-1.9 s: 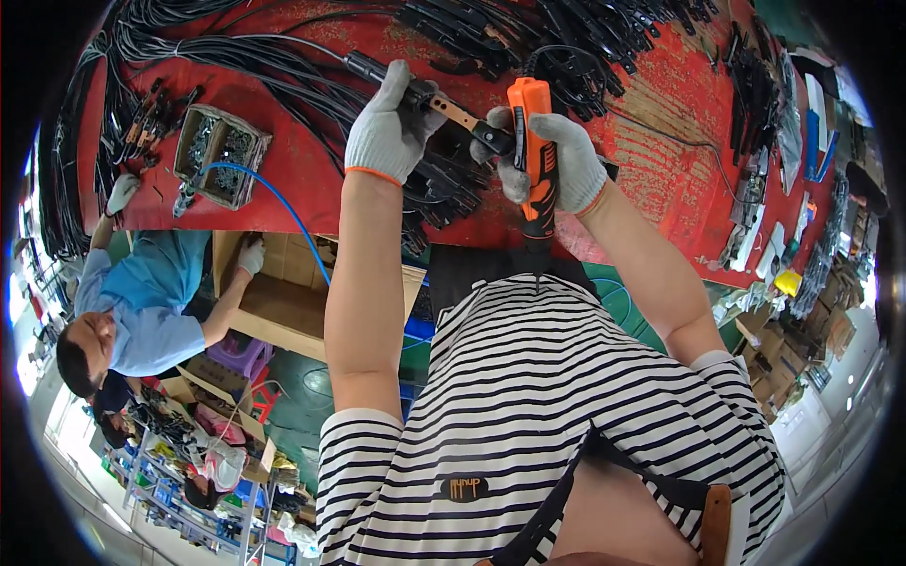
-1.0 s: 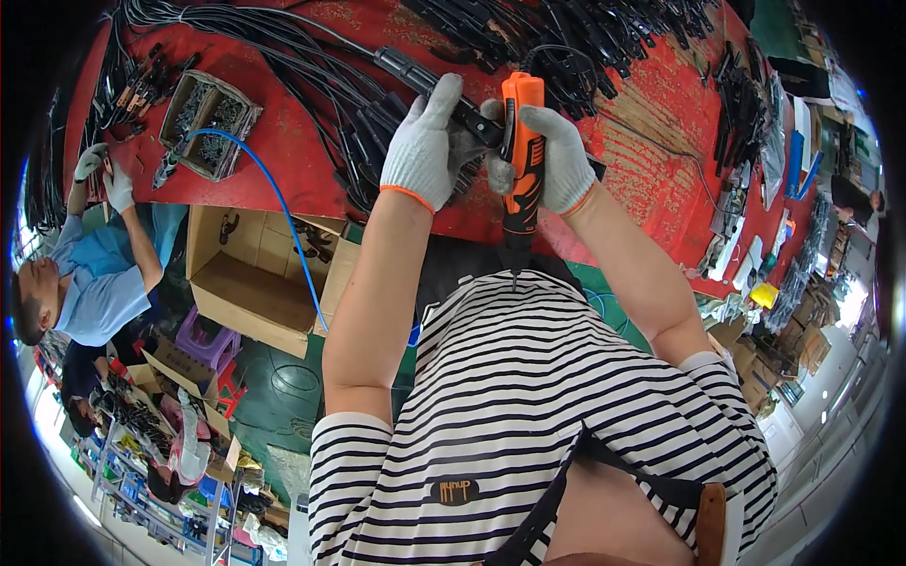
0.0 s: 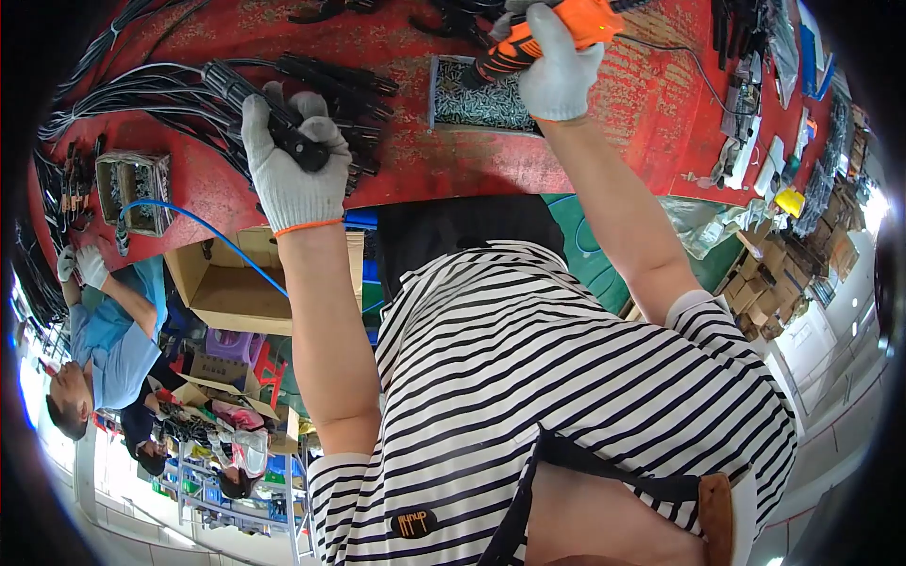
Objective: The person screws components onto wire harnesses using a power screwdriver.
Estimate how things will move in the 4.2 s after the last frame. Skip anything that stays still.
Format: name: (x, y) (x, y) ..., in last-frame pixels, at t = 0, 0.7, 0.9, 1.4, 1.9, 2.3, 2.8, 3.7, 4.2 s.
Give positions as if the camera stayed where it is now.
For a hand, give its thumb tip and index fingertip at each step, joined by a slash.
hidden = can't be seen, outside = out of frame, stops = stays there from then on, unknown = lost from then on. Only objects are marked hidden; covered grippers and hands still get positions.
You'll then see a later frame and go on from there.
orange and black power screwdriver: (549, 34) (519, 32) (514, 30) (512, 30) (501, 33) (525, 37) (577, 51) (160, 196) (164, 182)
black electrode clamp with cable: (265, 113) (262, 123) (260, 123) (258, 121) (257, 125) (261, 122) (248, 126) (231, 151) (231, 148)
small silver screw: hidden hidden hidden hidden hidden hidden (348, 111) (171, 259) (173, 252)
left hand: (249, 101)/(269, 87) (245, 119)/(271, 112) (246, 120)/(271, 110) (242, 118)/(258, 100) (245, 121)/(264, 103) (250, 111)/(264, 99) (215, 143)/(276, 128) (202, 155)/(247, 154) (201, 157)/(252, 145)
right hand: (539, 13)/outside (504, 17)/outside (493, 10)/outside (488, 11)/outside (468, 16)/(478, 8) (531, 22)/outside (730, 10)/outside unknown

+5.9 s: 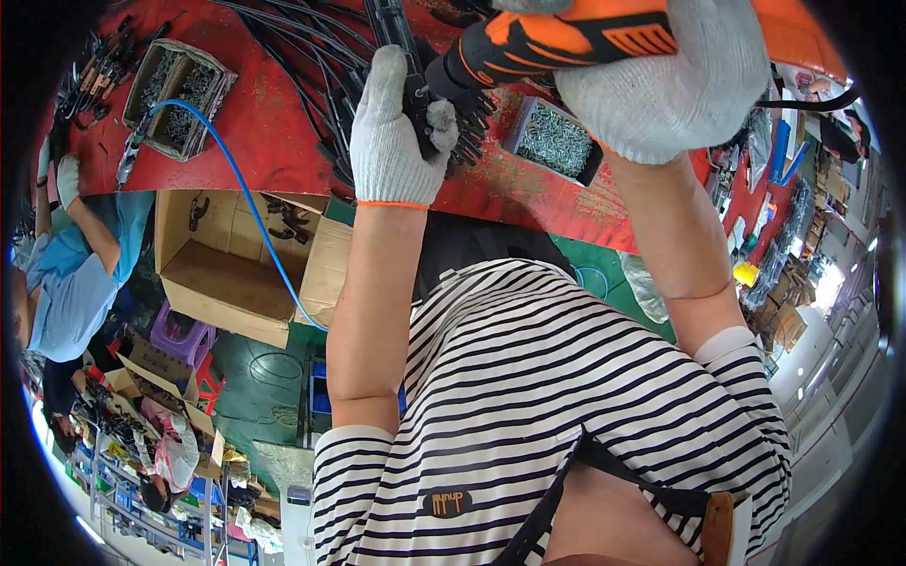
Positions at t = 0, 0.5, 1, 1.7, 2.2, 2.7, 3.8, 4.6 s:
orange and black power screwdriver: hidden hidden (735, 93) (711, 177) (701, 154) (571, 76) (512, 86) (514, 97)
black electrode clamp with cable: (403, 68) (401, 71) (446, 73) hidden hidden hidden hidden hidden
black electrode clamp with cable: hidden hidden hidden outside (415, 11) outside (420, 17) (426, 31)
left hand: (388, 55)/(404, 66) (380, 58)/(409, 69) (467, 81)/(430, 54) outside outside/(398, 10) outside outside/(412, 4) (430, 21)/(442, 35)

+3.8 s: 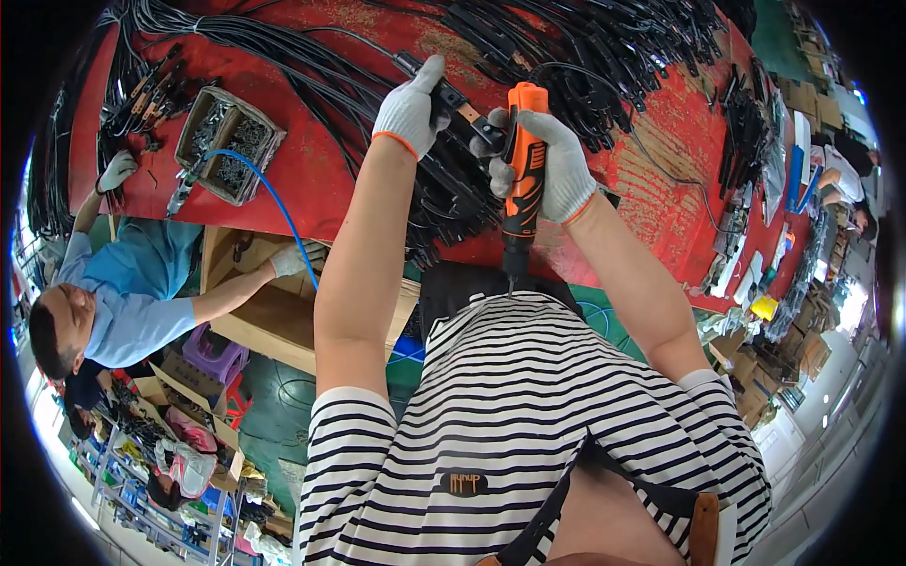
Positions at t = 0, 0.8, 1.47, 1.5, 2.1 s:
orange and black power screwdriver: (525, 170) (526, 182) (662, 178) (658, 179) (627, 177)
black electrode clamp with cable: (449, 99) (455, 116) (436, 128) stops
left hand: (432, 57)/(442, 81) (457, 103)/(468, 116) (432, 109)/(444, 110) (430, 110)/(444, 111) (420, 114)/(433, 130)
right hand: (527, 114)/(498, 118) (525, 130)/(495, 138) (674, 164)/(672, 147) (671, 168)/(671, 152) (620, 162)/(625, 155)

